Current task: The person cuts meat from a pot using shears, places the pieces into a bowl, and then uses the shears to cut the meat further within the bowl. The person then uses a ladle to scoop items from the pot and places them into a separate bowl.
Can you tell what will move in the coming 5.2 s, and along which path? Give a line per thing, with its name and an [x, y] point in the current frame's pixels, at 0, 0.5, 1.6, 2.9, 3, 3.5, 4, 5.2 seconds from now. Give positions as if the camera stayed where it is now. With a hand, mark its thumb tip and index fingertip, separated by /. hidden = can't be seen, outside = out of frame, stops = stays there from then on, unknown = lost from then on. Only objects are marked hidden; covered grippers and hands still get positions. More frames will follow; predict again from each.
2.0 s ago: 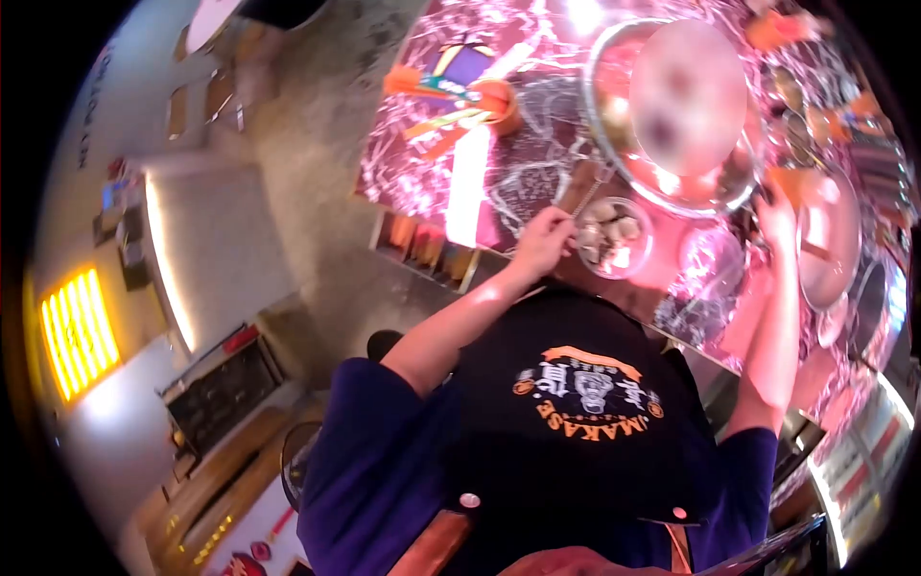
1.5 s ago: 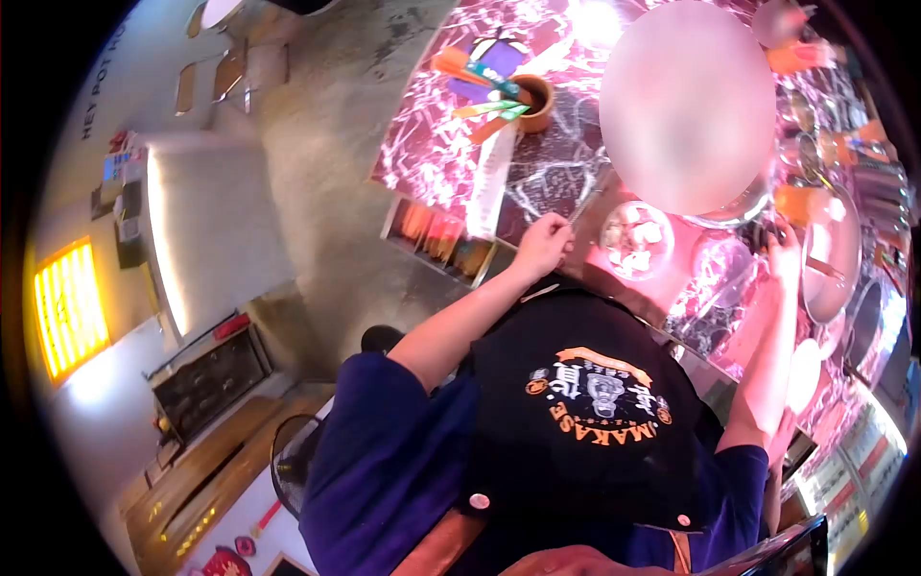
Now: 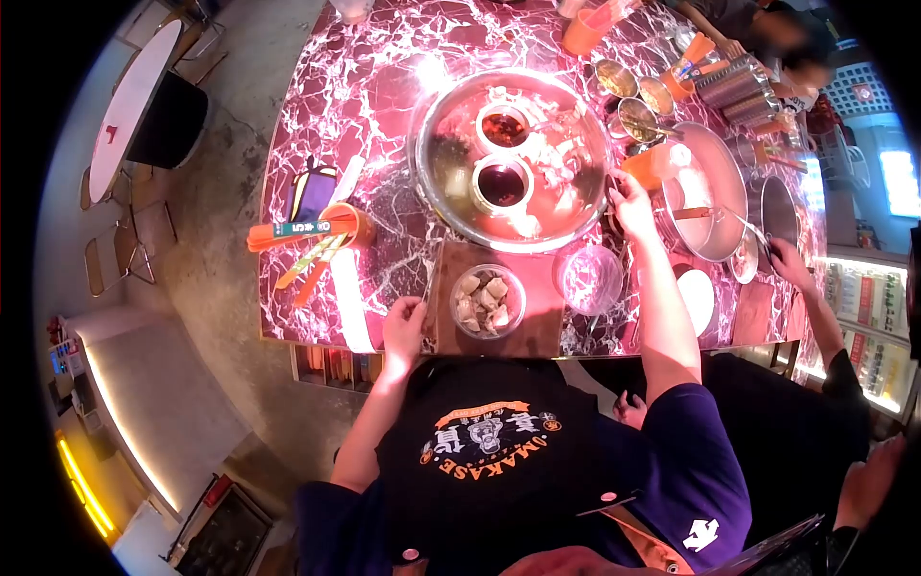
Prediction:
black-handled kitchen shears: [607, 176] [611, 194] [603, 296] [606, 352] [612, 352] [616, 345] [636, 328] [620, 173]
thin metal meat fork: [430, 284] [518, 177] [525, 216] [566, 303] [566, 303] [568, 302] [540, 220] [527, 110]
left hand: [423, 304]/[424, 303] [499, 185]/[498, 182] [507, 223]/[512, 223] [556, 314]/[561, 313] [553, 311]/[559, 311] [547, 308]/[550, 305] [535, 262]/[534, 258] [511, 115]/[512, 115]
right hand: [608, 190]/[608, 172] [625, 233]/[628, 207] [609, 335]/[627, 300] [604, 377]/[624, 354] [605, 379]/[621, 358] [613, 375]/[631, 352] [638, 366]/[651, 343] [619, 184]/[618, 165]

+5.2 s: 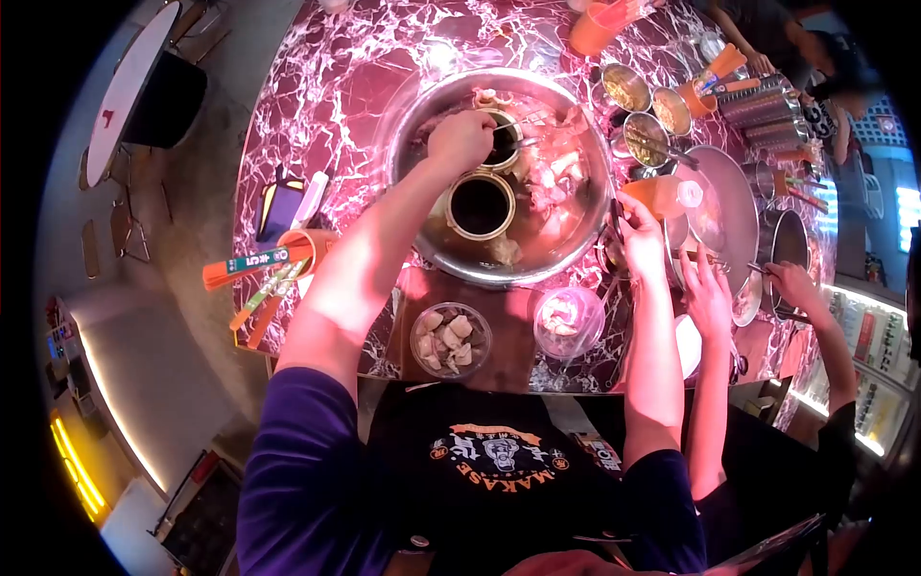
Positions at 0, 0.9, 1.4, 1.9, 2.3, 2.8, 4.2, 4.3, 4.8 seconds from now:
black-handled kitchen shears: [616, 204] [622, 244] [609, 202] [604, 202] [606, 195] [592, 185] [579, 191] [593, 211] [581, 386]
thin metal meat fork: [511, 125] [558, 131] [548, 130] [554, 144] [559, 136] [562, 116] [529, 127] [533, 142] [547, 307]
left hand: [490, 130]/[493, 129] [531, 135]/[532, 134] [525, 130]/[524, 129] [529, 136]/[527, 132] [538, 134]/[532, 137] [535, 127]/[538, 127] [498, 141]/[505, 138] [498, 152]/[504, 149] [511, 309]/[513, 308]
right hand: [614, 217]/[616, 194] [620, 268]/[628, 246] [609, 226]/[623, 209] [606, 228]/[615, 207] [608, 226]/[618, 205] [586, 215]/[609, 198] [579, 205]/[580, 193] [592, 227]/[594, 211] [582, 418]/[589, 399]

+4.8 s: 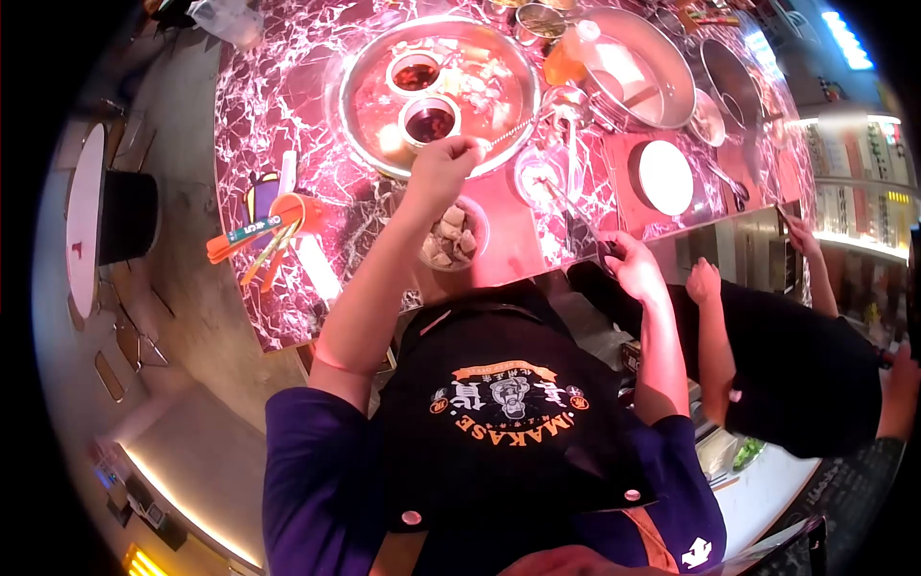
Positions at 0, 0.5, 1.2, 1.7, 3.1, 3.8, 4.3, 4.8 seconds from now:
black-handled kitchen shears: [587, 228] [586, 236] [600, 229] [585, 231] [586, 171] [522, 197] stops
thin metal meat fork: [507, 137] [509, 195] [521, 195] [514, 196] [412, 227] [341, 254] [377, 245] [412, 237]
clear plastic bowl of food chunks: [452, 235] [452, 235] [452, 235] [452, 235] [452, 235] [375, 246] stops
left hand: [477, 149]/[480, 153] [499, 204]/[497, 202] [504, 209]/[504, 206] [495, 209]/[498, 207] [417, 245]/[414, 254] [345, 271]/[349, 282] [444, 234]/[446, 233] [442, 239]/[441, 242]
right hand: [604, 258]/[602, 238] [599, 272]/[601, 247] [612, 269]/[624, 236] [587, 265]/[604, 231] [572, 191]/[587, 182] [530, 236]/[536, 210] [615, 436]/[612, 438] [595, 533]/[594, 533]

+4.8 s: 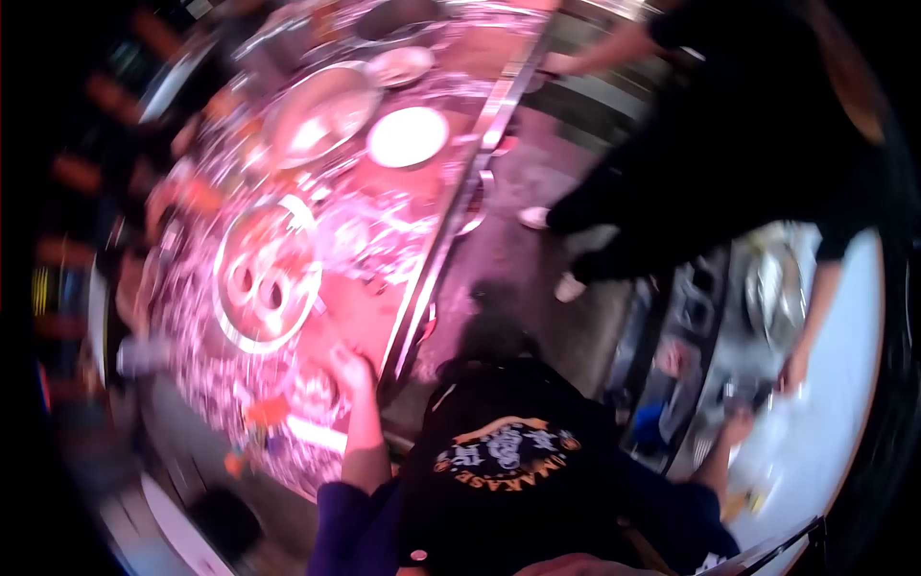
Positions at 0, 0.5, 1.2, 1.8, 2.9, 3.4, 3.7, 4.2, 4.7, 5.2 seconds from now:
black-handled kitchen shears: [360, 276] [360, 276] [360, 276] [350, 268] [230, 243] [239, 220] [243, 220] [248, 232] [249, 229] [245, 238]
thin metal meat fork: [323, 363] [336, 338] [301, 364] [222, 313] hidden [230, 278] [229, 270] [228, 263] [225, 268] [224, 270]
small stainless steel bowl: hidden [741, 407] [325, 318] stops
left hand: [342, 345]/[346, 346] [352, 358]/[357, 358] [315, 381]/[317, 380] [228, 326]/[230, 324] [232, 300]/[236, 305] [232, 290]/[234, 286] [230, 284]/[233, 279] stops
right hand: [737, 407]/[738, 407] [702, 377]/[720, 372] [356, 317]/[345, 316] [366, 287]/[355, 269] [226, 237]/[223, 239] [234, 221]/[227, 215] [241, 223]/[233, 215] [245, 239]/[237, 225] [251, 230]/[242, 227] [247, 241]/[236, 231]

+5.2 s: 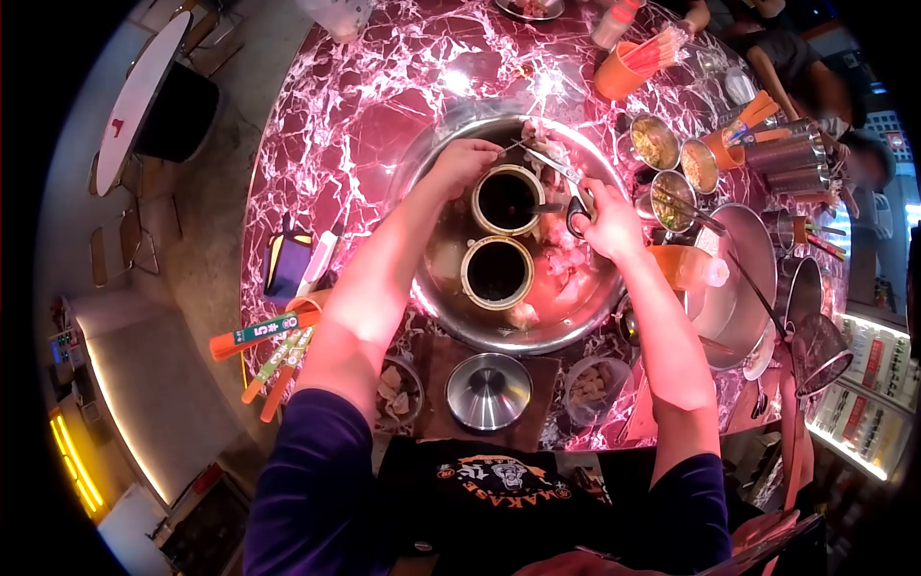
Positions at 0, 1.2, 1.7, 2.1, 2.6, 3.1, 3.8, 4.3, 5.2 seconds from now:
black-handled kitchen shears: [570, 181] [590, 195] [603, 252] [545, 464] [512, 478] [520, 439] [520, 434] [514, 438] [520, 428]
thin metal meat fork: [514, 145] [507, 146] [493, 161] [466, 373] [445, 414] [479, 414] [469, 407] [472, 407] [477, 405]
left hand: [497, 154]/[505, 153] [491, 158]/[501, 156] [470, 188]/[483, 183] [436, 391]/[449, 377] [426, 425]/[437, 416] [462, 433]/[474, 424] [466, 422]/[474, 412] stops
right hand: [577, 219]/[589, 184] [597, 235]/[608, 195] [609, 298]/[618, 261] [550, 496]/[566, 468] [520, 508]/[532, 482] [529, 463]/[533, 439] [547, 460]/[539, 436] [533, 469]/[537, 438] [543, 457]/[540, 429]

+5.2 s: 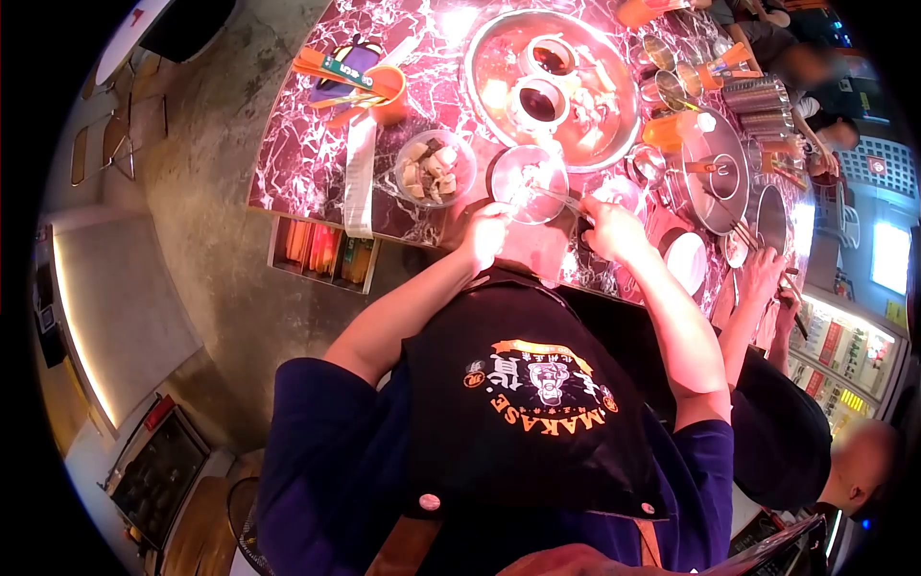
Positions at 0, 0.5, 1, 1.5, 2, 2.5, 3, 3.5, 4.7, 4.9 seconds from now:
black-handled kitchen shears: [570, 204] [607, 226] [580, 203] [587, 220] [567, 209] [565, 213] [599, 213] [585, 210] [566, 213] [579, 218]
thin metal meat fork: [520, 199] [506, 191] [509, 196] [507, 193] [509, 195] [507, 196] [511, 195] [507, 202] [486, 196] [478, 200]
left hand: [508, 216]/[518, 211] [492, 205]/[496, 197] [488, 212]/[496, 203] [488, 206]/[495, 196] [487, 218]/[500, 203] [491, 217]/[503, 205] [491, 216]/[501, 202] [482, 217]/[486, 208] [467, 223]/[467, 216] [465, 225]/[467, 221]
right hand: [591, 235]/[586, 209] [630, 259]/[624, 227] [605, 232]/[597, 207] [616, 250]/[605, 224] [587, 244]/[583, 214] [580, 247]/[576, 221] [624, 248]/[616, 216] [608, 237]/[597, 214] [584, 248]/[578, 223] [605, 257]/[598, 228]

